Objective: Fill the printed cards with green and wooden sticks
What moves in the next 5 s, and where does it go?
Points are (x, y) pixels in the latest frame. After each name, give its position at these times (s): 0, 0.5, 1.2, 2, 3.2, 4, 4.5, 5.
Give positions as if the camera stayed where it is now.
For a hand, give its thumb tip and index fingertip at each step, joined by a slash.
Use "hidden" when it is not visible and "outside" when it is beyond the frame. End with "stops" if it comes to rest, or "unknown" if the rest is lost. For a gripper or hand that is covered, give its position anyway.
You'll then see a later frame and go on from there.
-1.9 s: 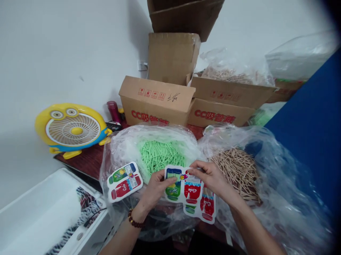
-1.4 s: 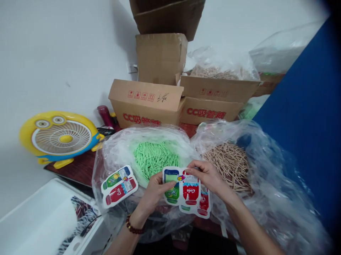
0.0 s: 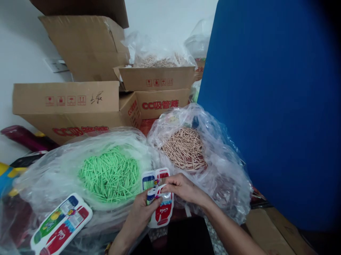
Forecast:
printed cola and soda pouch card: (161, 205) (160, 203) (153, 213) (153, 217) (156, 217) (159, 216) (168, 208) (174, 209)
bunch of wooden sticks: hidden hidden hidden (189, 149) (190, 160) (188, 158) (191, 159) (182, 172)
left hand: (162, 198)/(163, 196) (162, 196)/(164, 195) (155, 203)/(156, 201) (153, 206)/(155, 203) (155, 208)/(157, 205) (160, 204)/(161, 202) (169, 199)/(171, 197) (175, 200)/(176, 195)
right hand: (162, 190)/(167, 195) (160, 191)/(165, 196) (176, 158)/(178, 155) (184, 153)/(183, 154) (184, 158)/(183, 158) (185, 155)/(188, 159) (195, 151)/(194, 151) (184, 164)/(182, 164)

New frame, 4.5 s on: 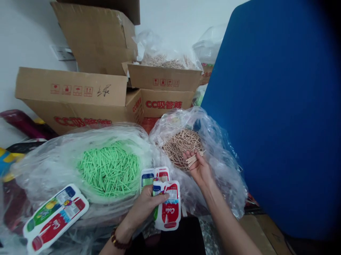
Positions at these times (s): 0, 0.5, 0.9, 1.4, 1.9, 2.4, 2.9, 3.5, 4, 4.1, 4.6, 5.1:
printed cola and soda pouch card: (167, 205) (173, 207) (171, 200) (165, 193) (164, 184) (158, 188) (155, 188) stops
printed cola and soda pouch card: (56, 217) (56, 217) (56, 217) (56, 217) (56, 217) (56, 217) (56, 217) (56, 217) (56, 217) (56, 217) (49, 212) (40, 206)
bunch of wooden sticks: (193, 159) (185, 171) (184, 172) (172, 184) (172, 174) (165, 179) (162, 179) hidden hidden hidden hidden hidden
left hand: (170, 196)/(171, 194) (176, 197)/(177, 193) (175, 193)/(175, 188) (170, 186)/(171, 183) (164, 180)/(162, 175) (163, 182)/(161, 179) unknown
right hand: (197, 152)/(196, 153) (188, 163)/(186, 164) (182, 170)/(179, 172) (176, 173)/(168, 168) (168, 183)/(167, 176) (163, 189)/(161, 181) (163, 186)/(163, 179) (128, 180)/(128, 181) (112, 184)/(120, 181) (112, 185)/(119, 183) (115, 185)/(118, 184) (117, 172)/(117, 175)

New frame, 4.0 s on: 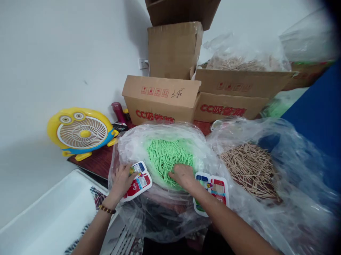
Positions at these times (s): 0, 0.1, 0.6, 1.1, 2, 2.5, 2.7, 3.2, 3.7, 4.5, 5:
printed cola and soda pouch card: (134, 181) (134, 181) (133, 175) (136, 169) (140, 174) (137, 175) (145, 187) (162, 208) (165, 210) (176, 216) (184, 242)
bunch of green sticks: hidden hidden hidden (178, 167) (171, 163) (174, 164) (173, 164) (177, 161) (178, 167) (180, 167) (185, 205)
left hand: (135, 171)/(133, 165) (135, 171)/(133, 164) (132, 164)/(132, 163) (132, 164)/(130, 164) (135, 166)/(134, 167) (132, 165)/(131, 165) (140, 173)/(140, 173) (156, 189)/(156, 191) (160, 193)/(156, 199) (169, 193)/(165, 200) (179, 220)/(172, 233)
right hand: (171, 172)/(176, 172) (171, 173)/(175, 174) (172, 174)/(173, 174) (177, 163)/(176, 167) (169, 164)/(170, 166) (171, 162)/(171, 163) (169, 163)/(171, 165) (173, 159)/(173, 162) (180, 160)/(179, 161) (179, 168)/(176, 172) (185, 209)/(186, 215)

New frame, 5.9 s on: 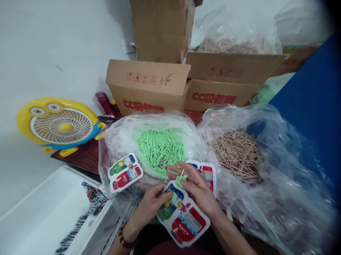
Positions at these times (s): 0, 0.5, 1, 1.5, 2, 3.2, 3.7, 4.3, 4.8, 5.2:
printed cola and soda pouch card: (182, 214) (182, 199) (200, 193) (217, 202) (219, 208) (209, 211) (210, 213) (212, 216) (213, 214) (231, 196)
bunch of green sticks: (178, 183) (177, 190) (190, 183) (209, 185) hidden hidden hidden hidden hidden hidden
bunch of wooden sticks: hidden hidden hidden hidden hidden hidden (234, 148) (236, 161) (247, 153) (262, 158)
left hand: (172, 194)/(173, 197) (174, 185)/(175, 187) (194, 188)/(194, 185) (224, 198)/(212, 175) (225, 197)/(219, 190) (216, 203)/(211, 200) (214, 205)/(208, 202) (217, 208)/(211, 204) (220, 204)/(214, 201) (237, 184)/(232, 184)
right hand: (181, 182)/(177, 167) (188, 188)/(181, 183) (206, 185)/(205, 185) (225, 187)/(222, 189) (227, 190)/(227, 195) unknown

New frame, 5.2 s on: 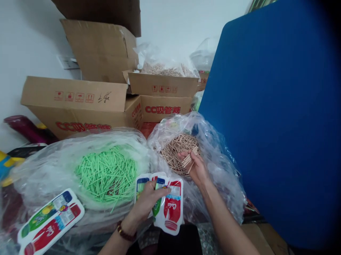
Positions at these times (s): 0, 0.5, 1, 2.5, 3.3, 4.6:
printed cola and soda pouch card: (168, 204) (177, 191) (179, 182) (164, 173) (157, 180) (162, 188)
bunch of wooden sticks: (190, 159) (190, 160) (187, 162) (171, 164) (165, 171) (171, 179)
left hand: (172, 189)/(171, 190) (182, 181)/(181, 181) (183, 173)/(181, 172) (169, 170)/(168, 167) (161, 174)/(160, 173) (167, 181)/(167, 180)
right hand: (192, 152)/(189, 152) (189, 155)/(187, 155) (187, 158)/(183, 157) (171, 174)/(173, 170) (189, 175)/(186, 176) (175, 161)/(176, 159)

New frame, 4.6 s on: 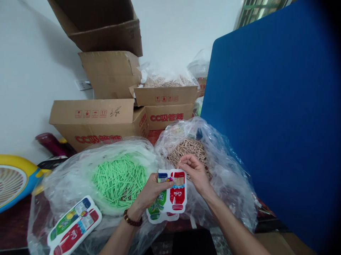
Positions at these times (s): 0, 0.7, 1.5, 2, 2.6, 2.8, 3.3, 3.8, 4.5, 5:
printed cola and soda pouch card: (172, 190) (168, 186) (162, 200) (162, 203) (160, 202) stops
printed cola and soda pouch card: (75, 225) (75, 225) (75, 225) (75, 225) (75, 225) (75, 225) (75, 225) (63, 220) (73, 215) hidden
bunch of green sticks: hidden hidden hidden hidden hidden hidden hidden (127, 180) (119, 195) (123, 185)
left hand: (175, 183)/(175, 182) (170, 179)/(170, 178) (149, 197)/(145, 182) (141, 212)/(139, 197) (72, 219)/(71, 210) (74, 216)/(73, 209) (72, 215)/(71, 209) (60, 211)/(57, 213) (64, 211)/(65, 208) unknown
right hand: (181, 164)/(182, 162) (174, 179)/(172, 175) (168, 188)/(170, 186) (165, 195)/(164, 189) (127, 200)/(128, 202) (127, 204)/(129, 199) (121, 202)/(127, 197) (124, 182)/(124, 186) (117, 196)/(117, 200) (122, 187)/(122, 190)

